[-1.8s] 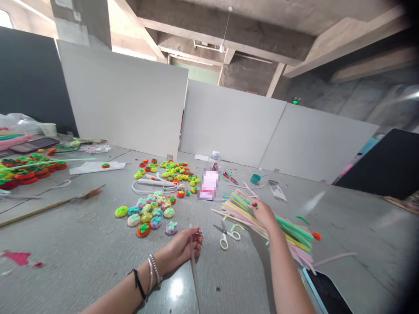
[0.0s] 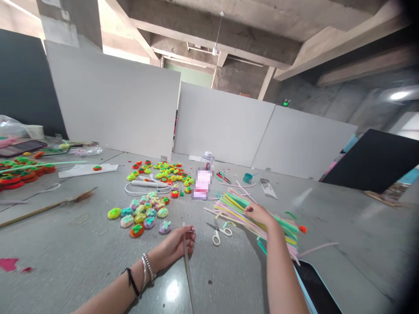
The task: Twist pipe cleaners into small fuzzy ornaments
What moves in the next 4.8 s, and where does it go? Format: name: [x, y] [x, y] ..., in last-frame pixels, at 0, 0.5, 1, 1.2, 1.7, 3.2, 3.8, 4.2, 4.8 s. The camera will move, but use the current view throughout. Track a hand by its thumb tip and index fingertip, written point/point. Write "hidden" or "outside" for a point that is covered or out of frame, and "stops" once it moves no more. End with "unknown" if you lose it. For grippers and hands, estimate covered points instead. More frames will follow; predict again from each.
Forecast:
pale lavender pipe cleaner: [187, 266] [188, 273] [189, 274] [189, 273] [189, 273] [188, 274] [188, 274] [184, 276] [187, 278]
light blue pipe cleaner: hidden hidden hidden hidden hidden hidden [291, 179] [260, 182] [257, 199]
right hand: [245, 213]/[244, 215] [252, 208]/[247, 204] [260, 211]/[252, 205] [260, 212]/[254, 209] [253, 206]/[252, 206] [250, 210]/[247, 211] [282, 182]/[278, 179] [258, 178]/[259, 169] [250, 184]/[245, 191]

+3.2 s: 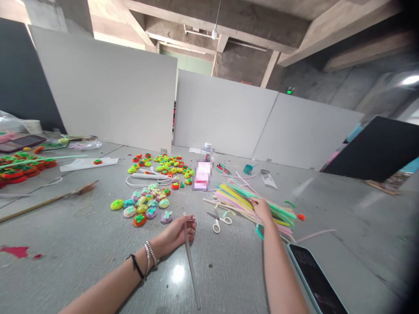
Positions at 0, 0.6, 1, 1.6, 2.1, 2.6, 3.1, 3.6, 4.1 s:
pale lavender pipe cleaner: [190, 259] [190, 259] [186, 261] [188, 262] [189, 232] [190, 206] [185, 223] [178, 247] [177, 253]
light blue pipe cleaner: hidden [292, 168] [260, 172] [256, 188] [229, 237] [235, 233] stops
left hand: [194, 216]/[193, 220] [194, 216]/[194, 220] [194, 217]/[194, 220] [190, 211]/[191, 216] [194, 218]/[195, 216] [189, 209]/[189, 197] [197, 212]/[194, 194] [195, 211]/[191, 193] [196, 213]/[199, 199]
right hand: [251, 200]/[247, 201] [283, 172]/[279, 169] [258, 168]/[260, 158] [250, 173]/[245, 180] [202, 216]/[194, 208] [212, 203]/[207, 209] [211, 208]/[204, 202] [209, 208]/[203, 203] [208, 208]/[202, 206]

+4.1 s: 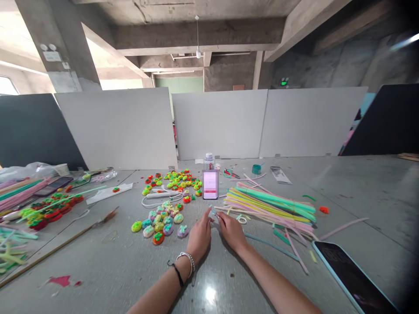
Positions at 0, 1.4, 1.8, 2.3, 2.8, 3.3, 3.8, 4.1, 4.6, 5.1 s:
pale lavender pipe cleaner: [198, 266] [198, 267] [198, 267] [199, 263] [197, 256] [194, 253] [193, 251] [199, 259] stops
left hand: [209, 223]/[210, 208] [209, 222]/[209, 208] [209, 221]/[209, 209] [210, 219]/[210, 208] [212, 217]/[215, 211] [212, 217]/[217, 214] [212, 217]/[217, 220] [216, 221]/[217, 215] [215, 221]/[216, 218] [213, 219]/[211, 214]

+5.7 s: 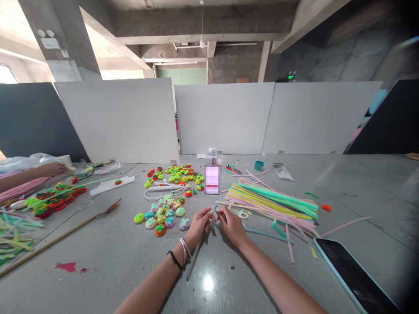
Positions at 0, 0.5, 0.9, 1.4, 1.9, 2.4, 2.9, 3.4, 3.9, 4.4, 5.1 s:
pale lavender pipe cleaner: [198, 248] [194, 245] [195, 246] [195, 246] [195, 246] [198, 246] [196, 246] [194, 246] [197, 247] [200, 247] [214, 220]
light blue pipe cleaner: [253, 231] [252, 232] [250, 231] [256, 240] [259, 241] [259, 242] [259, 240] [257, 237] [259, 239] stops
left hand: [213, 212]/[215, 209] [211, 211]/[211, 216] [214, 215]/[215, 220] [213, 212]/[213, 220] [215, 212]/[218, 218] [214, 209]/[215, 217] [213, 209]/[213, 218] [213, 210]/[213, 220] [215, 211]/[215, 219] [217, 212]/[216, 214] [217, 220]/[218, 209]
right hand: [219, 214]/[216, 214] [216, 212]/[219, 214] [215, 216]/[213, 207] [216, 212]/[212, 206] [217, 212]/[213, 209] [217, 212]/[212, 209] [216, 213]/[213, 209] [217, 213]/[211, 210] [217, 214]/[213, 211] [218, 212]/[216, 217] [218, 211]/[216, 212]

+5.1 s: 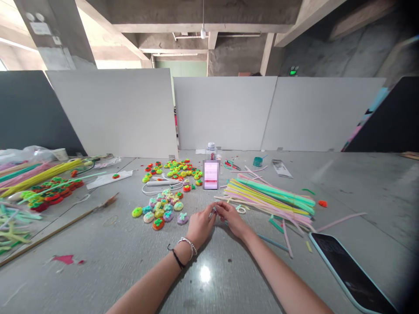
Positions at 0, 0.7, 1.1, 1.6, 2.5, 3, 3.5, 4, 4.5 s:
pale lavender pipe cleaner: [212, 215] [211, 211] hidden hidden [213, 209] [213, 209] [185, 223] stops
light blue pipe cleaner: [259, 235] [258, 236] [258, 236] [261, 237] [265, 235] [267, 237] [273, 249] [276, 254] [277, 255]
right hand: [217, 206]/[214, 207] [217, 209]/[217, 205] [216, 208]/[218, 206] [218, 208]/[217, 210] [216, 210]/[211, 210] [217, 210]/[214, 209] [214, 209]/[211, 204] [215, 208]/[211, 208] [217, 208]/[220, 213]

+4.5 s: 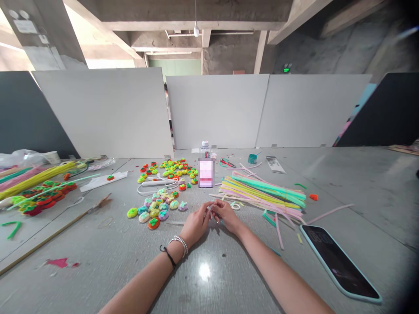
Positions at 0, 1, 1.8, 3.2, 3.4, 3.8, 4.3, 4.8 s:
pale lavender pipe cleaner: [181, 222] [191, 231] [203, 232] [207, 221] [195, 262] [190, 259] [193, 263] [197, 254]
light blue pipe cleaner: [268, 248] [225, 224] [232, 241] [244, 271] [243, 270] [239, 262] [246, 269] [247, 264]
left hand: [210, 212]/[213, 204] [205, 203]/[204, 207] [205, 187]/[206, 192] [212, 212]/[213, 207] [212, 211]/[214, 212] [212, 213]/[215, 218] [213, 215]/[214, 223] [215, 215]/[216, 215]
right hand: [211, 205]/[214, 211] [212, 205]/[214, 203] [211, 190]/[212, 191] [213, 212]/[214, 211] [214, 212]/[217, 211] [217, 212]/[218, 204] [213, 218]/[206, 210] [215, 216]/[208, 209]

